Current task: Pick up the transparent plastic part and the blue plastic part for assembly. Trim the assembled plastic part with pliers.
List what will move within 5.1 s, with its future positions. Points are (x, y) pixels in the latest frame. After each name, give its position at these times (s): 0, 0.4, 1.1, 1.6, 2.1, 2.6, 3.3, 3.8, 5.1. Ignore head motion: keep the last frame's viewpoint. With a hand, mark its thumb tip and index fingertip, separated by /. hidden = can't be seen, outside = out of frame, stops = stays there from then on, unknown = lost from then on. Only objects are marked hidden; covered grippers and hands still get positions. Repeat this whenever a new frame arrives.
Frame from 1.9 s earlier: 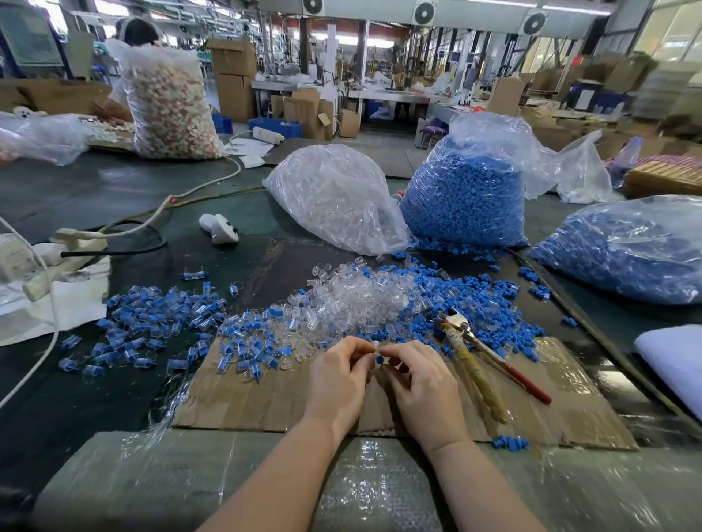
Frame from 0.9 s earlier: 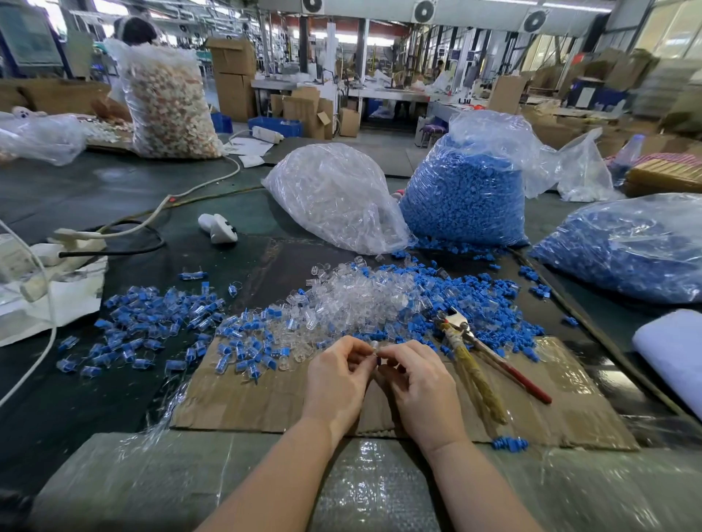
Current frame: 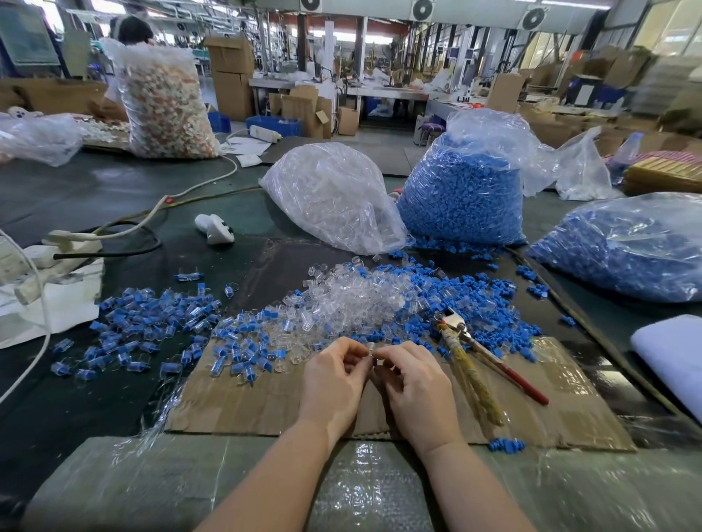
pliers with red and taped handles: (479, 360) (479, 360) (477, 359) (413, 367) (399, 369) (404, 357) (461, 351) (471, 360) (471, 360)
blue and clear assembled part: (372, 353) (371, 354) (371, 353) (360, 328) (360, 327) (349, 325) hidden hidden hidden
left hand: (370, 357)/(375, 357) (371, 355)/(374, 356) (370, 355)/(372, 351) (358, 327)/(356, 324) (354, 326)/(354, 325) (343, 317)/(344, 315) (277, 316)/(279, 302) (356, 341)/(357, 327) (366, 350)/(369, 355)
right hand: (376, 370)/(372, 358) (387, 376)/(373, 354) (464, 366)/(478, 361) (405, 372)/(410, 380) (399, 379)/(402, 381) (388, 369)/(389, 376) (434, 348)/(466, 321) (410, 344)/(398, 326) (416, 383)/(406, 369)

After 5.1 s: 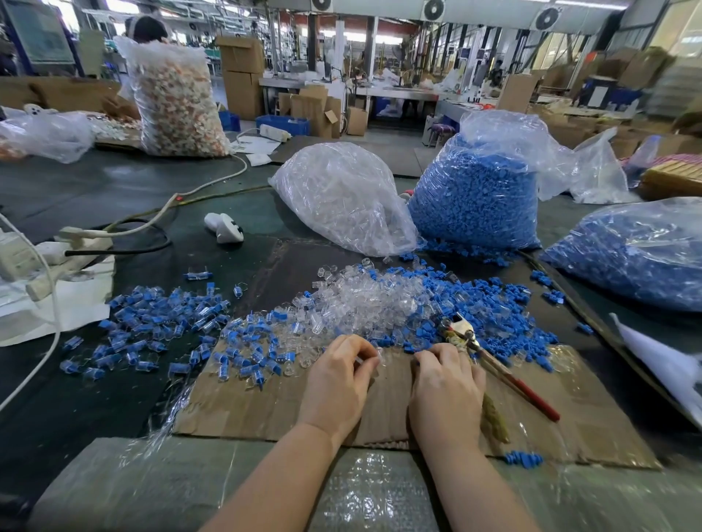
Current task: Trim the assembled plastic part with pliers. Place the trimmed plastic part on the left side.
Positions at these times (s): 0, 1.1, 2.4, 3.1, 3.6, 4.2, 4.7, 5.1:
pliers with red and taped handles: (489, 370) (489, 370) (489, 370) (489, 370) (489, 370) (481, 366) (464, 366) (414, 383)
transparent plastic part: (380, 356) (380, 355) (381, 358) (382, 361) (384, 361) (382, 358) (371, 345) (366, 336)
blue plastic part: hidden (407, 361) (385, 366) (385, 367) (386, 368) (383, 365) (374, 349) (369, 341)
left hand: (377, 356)/(380, 361) (379, 359)/(383, 360) (379, 365)/(388, 360) (381, 367)/(387, 362) (383, 366)/(388, 359) (379, 361)/(383, 359) (368, 351)/(370, 343) (363, 342)/(367, 335)
right hand: (428, 391)/(418, 376) (412, 369)/(406, 368) (384, 375)/(380, 361) (377, 377)/(378, 360) (374, 376)/(382, 362) (440, 350)/(469, 333) (446, 360)/(462, 369) (403, 391)/(418, 407)

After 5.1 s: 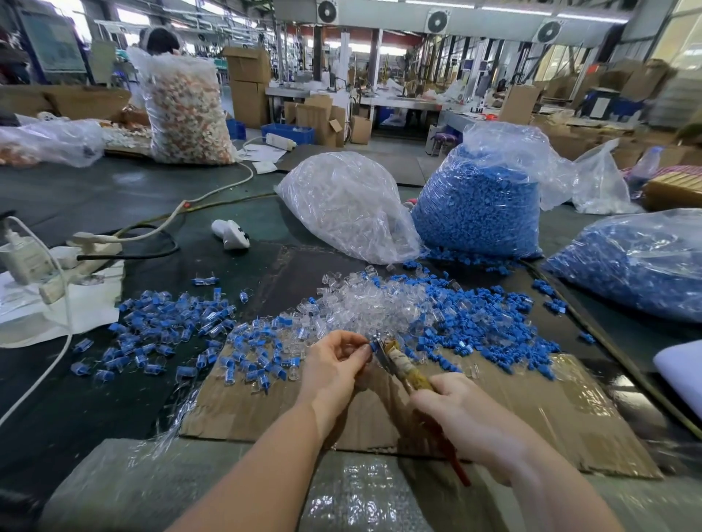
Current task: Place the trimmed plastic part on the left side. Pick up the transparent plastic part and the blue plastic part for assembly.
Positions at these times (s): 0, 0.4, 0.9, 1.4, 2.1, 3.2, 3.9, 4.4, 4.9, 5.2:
pliers with red and taped handles: (418, 389) (419, 392) (418, 390) (419, 391) (414, 390) (481, 368) (494, 377) stops
transparent plastic part: (370, 343) (370, 343) (369, 343) (369, 344) (368, 345) (301, 331) hidden hidden hidden hidden
blue plastic part: (373, 348) (373, 347) (371, 346) (371, 347) (369, 348) (301, 333) hidden hidden hidden hidden
left hand: (367, 349)/(371, 342) (365, 349)/(369, 342) (364, 346)/(367, 340) (364, 347)/(367, 341) (364, 349)/(366, 342) (307, 331)/(306, 316) (392, 365)/(394, 346) (395, 367)/(399, 356) (395, 372)/(402, 355) (385, 363)/(389, 367)
right hand: (406, 397)/(421, 413) (422, 411)/(413, 409) (420, 408)/(415, 403) (423, 399)/(404, 389) (407, 404)/(395, 406) (450, 371)/(482, 344) (432, 362)/(417, 355) (414, 377)/(418, 372) (402, 379)/(397, 358) (419, 389)/(408, 349)

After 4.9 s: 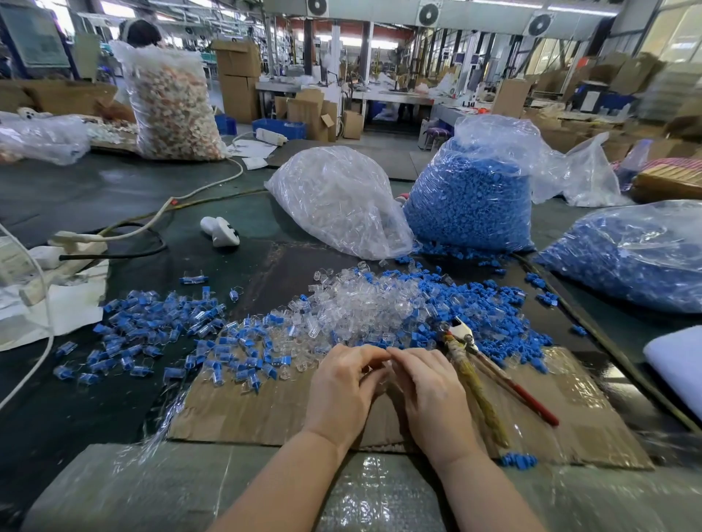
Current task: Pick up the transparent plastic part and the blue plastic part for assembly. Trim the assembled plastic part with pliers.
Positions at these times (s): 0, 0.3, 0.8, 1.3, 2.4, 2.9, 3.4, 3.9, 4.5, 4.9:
pliers with red and taped handles: (486, 372) (486, 372) (486, 372) (486, 372) (486, 372) (486, 372) (488, 372) (473, 366) (409, 387) (409, 387)
transparent plastic part: (386, 363) (377, 357) (376, 358) (376, 354) (375, 357) (380, 361) (376, 355) (366, 346) stops
blue plastic part: hidden hidden hidden (398, 359) (383, 364) (384, 366) (378, 358) (370, 348) (365, 344) (364, 343)
left hand: (387, 367)/(394, 350) (378, 359)/(381, 363) (377, 359)/(383, 355) (374, 357)/(377, 360) (375, 360)/(382, 351) (378, 362)/(383, 358) (372, 358)/(376, 352) (363, 351)/(365, 342) (360, 344)/(361, 338) (360, 344)/(362, 339)
right hand: (395, 375)/(389, 353) (413, 385)/(400, 344) (408, 380)/(404, 367) (404, 369)/(398, 353) (382, 372)/(384, 357) (377, 376)/(377, 357) (425, 354)/(447, 328) (457, 364)/(479, 368) (400, 386)/(414, 403) (398, 383)/(410, 400)

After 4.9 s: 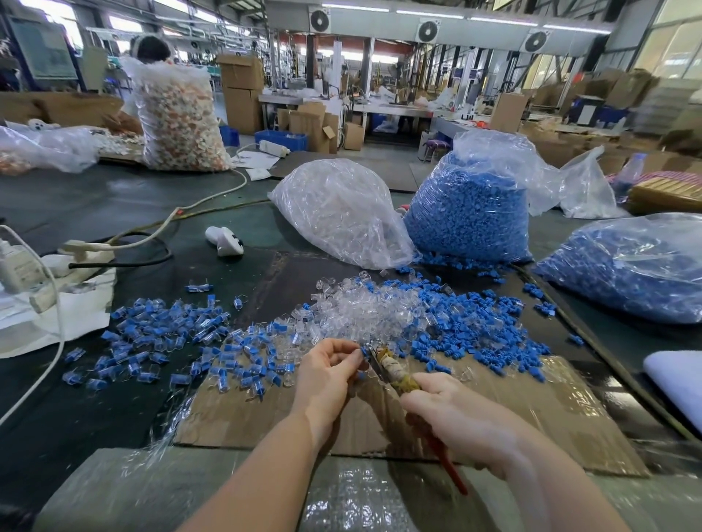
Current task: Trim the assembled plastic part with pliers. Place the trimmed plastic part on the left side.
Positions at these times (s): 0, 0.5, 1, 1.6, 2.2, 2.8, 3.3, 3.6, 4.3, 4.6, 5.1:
pliers with red and taped handles: (409, 393) (408, 392) (409, 391) (426, 378) (469, 376) (473, 374) (484, 382) stops
left hand: (361, 352)/(363, 347) (358, 352)/(361, 348) (357, 353)/(360, 348) (356, 353)/(360, 347) (254, 329)/(257, 322) (350, 354)/(353, 343) (373, 367)/(373, 356) (370, 365)/(372, 349) (357, 356)/(347, 326) (364, 361)/(362, 327) (398, 381)/(399, 362)
right hand: (398, 389)/(410, 406) (395, 390)/(409, 411) (390, 395)/(401, 414) (409, 379)/(415, 396) (449, 370)/(472, 341) (443, 372)/(472, 339) (436, 357)/(423, 359) (409, 373)/(406, 377) (406, 371)/(396, 364) stops

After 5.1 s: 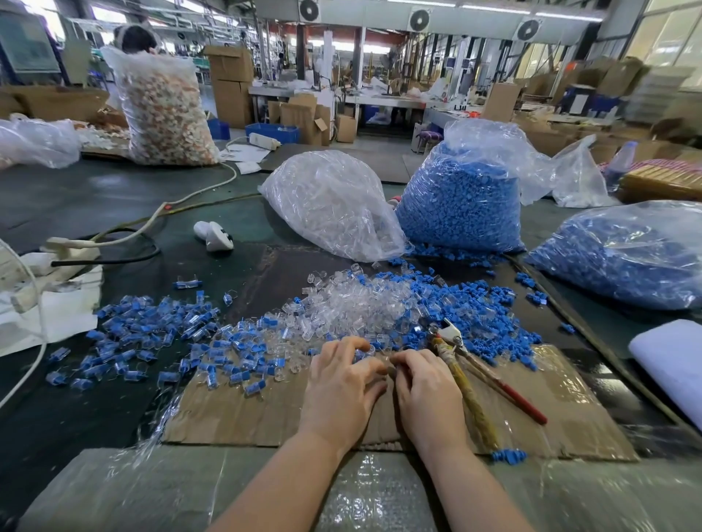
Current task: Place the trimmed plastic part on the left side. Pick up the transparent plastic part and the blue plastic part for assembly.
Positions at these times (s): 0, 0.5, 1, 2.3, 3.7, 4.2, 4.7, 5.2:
pliers with red and taped handles: (475, 373) (475, 373) (475, 373) (475, 373) (458, 367) (399, 380) (394, 381) (388, 383)
transparent plastic part: hidden (382, 357) (374, 356) (370, 360) (360, 347) (353, 341) stops
blue plastic part: hidden hidden hidden (373, 367) (362, 350) (355, 343) stops
left hand: (390, 372)/(391, 354) (384, 370)/(386, 353) (373, 356)/(375, 349) (367, 363)/(379, 359) (358, 350)/(359, 342) (350, 344)/(352, 338) stops
right hand: (397, 362)/(390, 358) (397, 363)/(390, 359) (395, 363)/(388, 361) (372, 372)/(377, 377) (441, 362)/(464, 363) (386, 381)/(397, 390) (387, 386)/(389, 391) (384, 385)/(385, 390)

